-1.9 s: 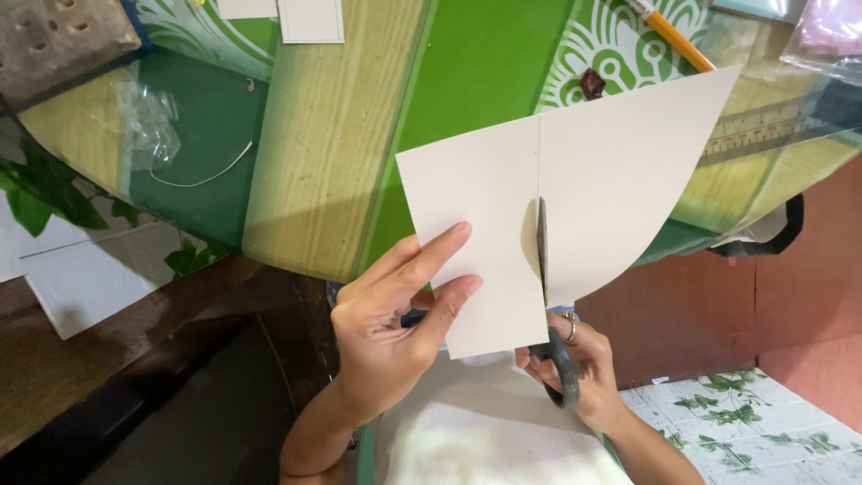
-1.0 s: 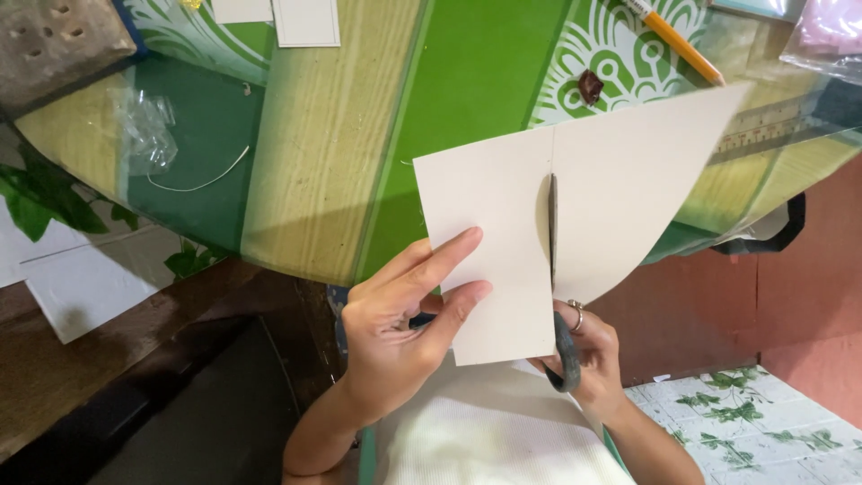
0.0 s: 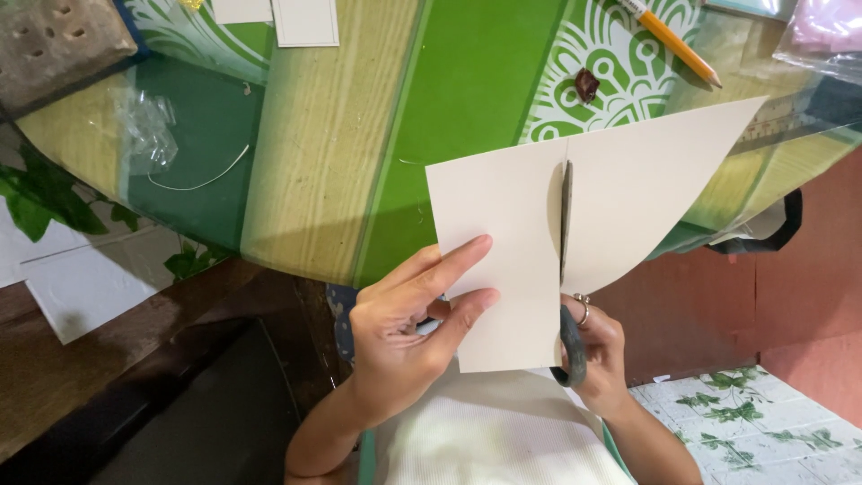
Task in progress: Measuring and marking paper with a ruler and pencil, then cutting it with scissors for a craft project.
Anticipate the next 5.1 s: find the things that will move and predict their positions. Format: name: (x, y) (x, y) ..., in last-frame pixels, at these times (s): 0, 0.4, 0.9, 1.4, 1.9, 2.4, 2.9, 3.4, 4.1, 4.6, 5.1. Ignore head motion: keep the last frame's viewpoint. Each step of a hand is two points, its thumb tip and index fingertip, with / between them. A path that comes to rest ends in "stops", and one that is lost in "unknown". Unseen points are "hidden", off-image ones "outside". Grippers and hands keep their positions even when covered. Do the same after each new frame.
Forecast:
black-handled scissors: (566, 276) (578, 277) (577, 268) (583, 268) (579, 265) (577, 265) (563, 254) (519, 103) (708, 81) (786, 309) (730, 249)
small rectangular white paper piece: (498, 256) (510, 275) (511, 270) (516, 277) (513, 277) (511, 278) (488, 257) (456, 264) (456, 280) (481, 268) (459, 237)
large white paper sheet: (644, 186) (658, 193) (652, 191) (657, 198) (653, 198) (650, 199) (637, 198) (572, 148) (518, 105) stops
left hand: (492, 303)/(486, 244) (497, 319)/(495, 263) (498, 313)/(493, 255) (502, 321)/(501, 262) (502, 320)/(497, 261) (500, 320)/(495, 262) (486, 307)/(474, 245) (451, 316)/(439, 251) (429, 323)/(404, 240) (452, 298)/(431, 218) (452, 285)/(405, 184)
right hand: (548, 349)/(538, 310) (557, 350)/(548, 319) (554, 340)/(547, 313) (560, 343)/(556, 325) (559, 342)/(555, 331) (559, 345)/(549, 317) (566, 314)/(565, 328) (524, 162)/(518, 174) (663, 164)/(660, 133) (745, 378)/(706, 346) (673, 293)/(703, 269)

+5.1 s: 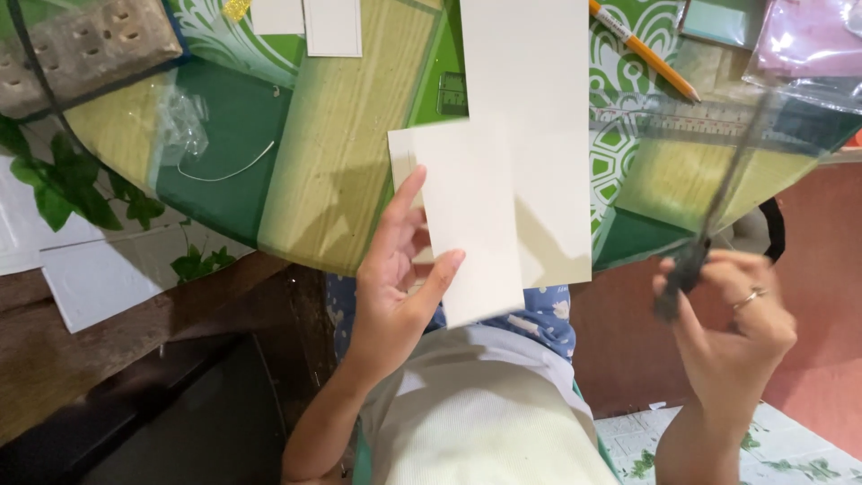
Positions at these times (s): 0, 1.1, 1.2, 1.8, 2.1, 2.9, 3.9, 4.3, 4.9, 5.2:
black-handled scissors: (703, 240) (778, 52) (771, 41) (757, 46) stops
yellow pencil: (640, 48) (640, 48) (640, 48) (620, 47) (627, 113) (849, 374) (545, 234) (585, 291) (596, 313) (594, 317)
clear plastic ruler: (646, 116) (646, 116) (646, 116) (646, 116) (716, 230) (795, 358) (465, 163) (464, 178) stops
small rectangular white paper piece: (467, 220) (457, 162) (458, 166) (428, 183) (413, 174) (460, 179) (466, 175) stops
large white paper sheet: (525, 121) (525, 121) (525, 121) (508, 121) (481, 126) (504, 117) (514, 124) stops
left hand: (460, 264)/(423, 172) (498, 289)/(466, 206) (495, 291)/(467, 209) (427, 274)/(434, 222) (418, 278)/(416, 221) (511, 309)/(473, 222) (460, 233)/(481, 182) (460, 226)/(465, 192) (484, 242)/(469, 192) (492, 252)/(468, 184)
right hand: (656, 285)/(682, 261) (801, 110)/(841, 80) (781, 91)/(811, 83) (654, 93)/(649, 59) (641, 189)/(672, 137) (800, 391)/(810, 363) (541, 288)/(558, 265) (563, 339)/(553, 332) (537, 361)/(539, 347) (534, 357)/(536, 345)

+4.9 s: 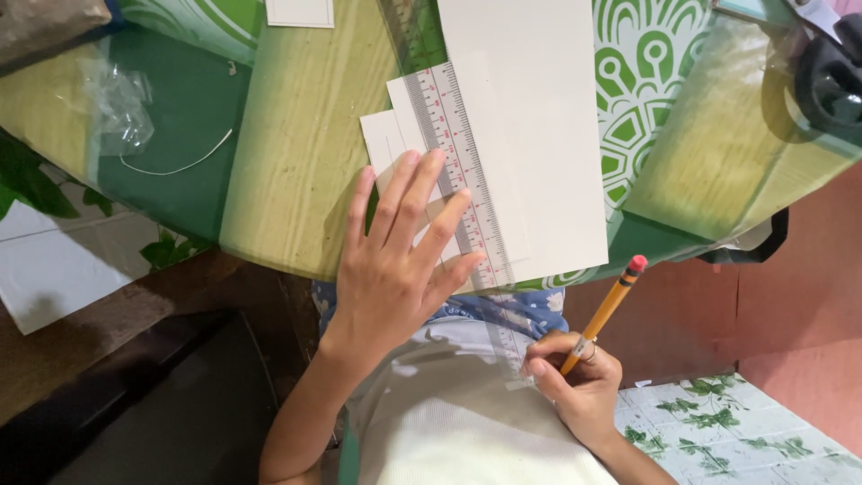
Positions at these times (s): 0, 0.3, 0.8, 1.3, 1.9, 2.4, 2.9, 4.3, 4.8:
yellow pencil: (599, 319) (596, 323) (609, 331) (623, 339) (613, 321) (610, 322) (612, 329) (600, 313) (744, 353)
clear plastic ruler: (462, 175) (464, 175) (463, 178) (472, 179) (473, 177) (477, 174) (474, 173) (472, 171) (695, 194)
small rectangular white paper piece: (459, 168) (459, 168) (459, 168) (459, 168) (459, 168) (459, 168) (459, 168) (459, 168) (478, 178)
left hand: (483, 250)/(467, 191) (492, 259)/(466, 183) (478, 247)/(460, 177) (492, 272)/(454, 176) (496, 237)/(462, 172) (503, 234)/(475, 135) (495, 235)/(468, 137) (500, 236)/(471, 137) (432, 261)/(480, 203)
right hand: (534, 367)/(536, 353) (530, 362)/(532, 350) (535, 365)/(538, 354) (541, 366)/(544, 357) (542, 363)/(545, 352) (541, 364)/(543, 351) (542, 366)/(543, 354) (552, 352)/(546, 321) (634, 370)/(634, 352)

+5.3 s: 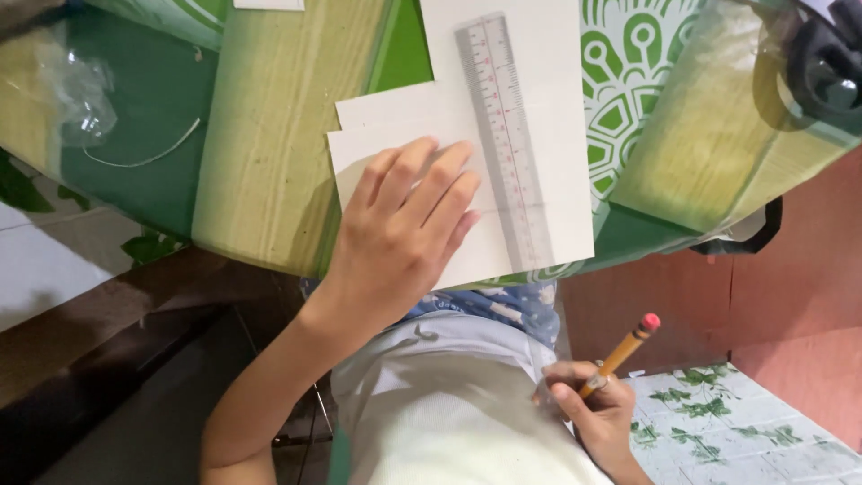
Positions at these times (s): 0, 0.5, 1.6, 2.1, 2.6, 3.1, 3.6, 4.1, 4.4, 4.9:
yellow pencil: (613, 361) (565, 384) (736, 388) (745, 284) (667, 206) (644, 196) (645, 203) (646, 204) (642, 201) (638, 202)
clear plastic ruler: (520, 209) (502, 203) (503, 209) (506, 203) (497, 189) (495, 172) stops
left hand: (471, 207)/(473, 170) (496, 207)/(499, 137) (508, 214)/(505, 140) (507, 209)/(505, 134) (499, 200)/(497, 127) (495, 190)/(494, 123) (488, 191)/(487, 123) (492, 193)/(489, 126) stops
right hand: (555, 392)/(550, 376) (541, 403)/(525, 392) (662, 377)/(600, 365) (714, 249)/(710, 248) (607, 142)/(609, 160) (590, 147)/(596, 158) (603, 148)/(607, 172) (606, 147)/(601, 173) (598, 148)/(603, 169) (590, 151)/(599, 169)

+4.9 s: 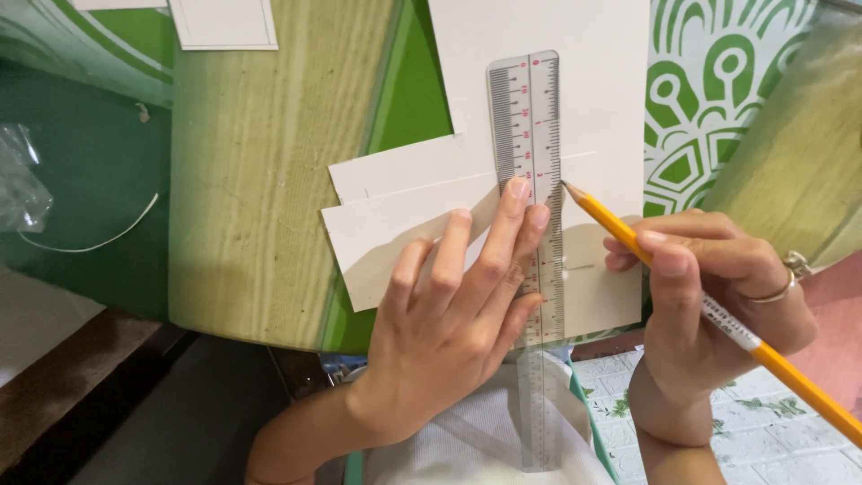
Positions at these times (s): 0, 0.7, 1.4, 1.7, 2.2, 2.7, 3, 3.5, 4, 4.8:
yellow pencil: (727, 322) (726, 323) (732, 323) (729, 322) (726, 320) (702, 347) (699, 348) (702, 357) (695, 389) (783, 361)
right hand: (661, 242)/(672, 264) (659, 240)/(667, 261) (670, 241)/(677, 265) (663, 243)/(673, 265) (659, 243)/(672, 261) (630, 256)/(644, 278) (627, 253)/(640, 275) (631, 262)/(642, 289) (627, 302)/(635, 332) (721, 456)/(670, 378)

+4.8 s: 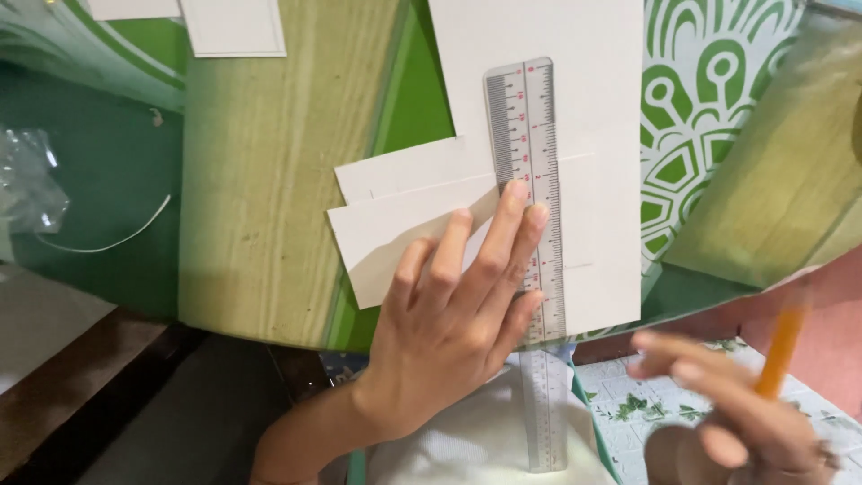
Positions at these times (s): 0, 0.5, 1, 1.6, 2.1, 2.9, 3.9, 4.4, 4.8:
yellow pencil: (778, 357) (643, 446) (825, 484) (691, 460) (649, 445) (643, 438) (648, 434) (811, 431) (711, 334)
clear plastic ruler: (537, 267) (553, 272) (789, 309) (589, 243) (534, 280) (530, 280) (530, 280) (524, 310) (525, 301)
small rectangular white paper piece: (466, 233) (460, 232) (486, 217) (513, 228) (507, 220) (495, 220) stops
left hand: (535, 282)/(530, 206) (544, 296)/(553, 222) (497, 327)/(516, 312) (524, 316)/(526, 248) (544, 294)/(523, 197) (537, 294)/(524, 197) (548, 300)/(520, 195) (539, 309)/(509, 202) (539, 301)/(512, 196)
right hand: (719, 451)/(669, 375) (561, 434)/(619, 452) (772, 443)/(811, 472) (628, 436)/(665, 452) (588, 423)/(622, 435) (578, 430)/(614, 441) (584, 426)/(620, 437) outside/(803, 386) (626, 242)/(650, 240)

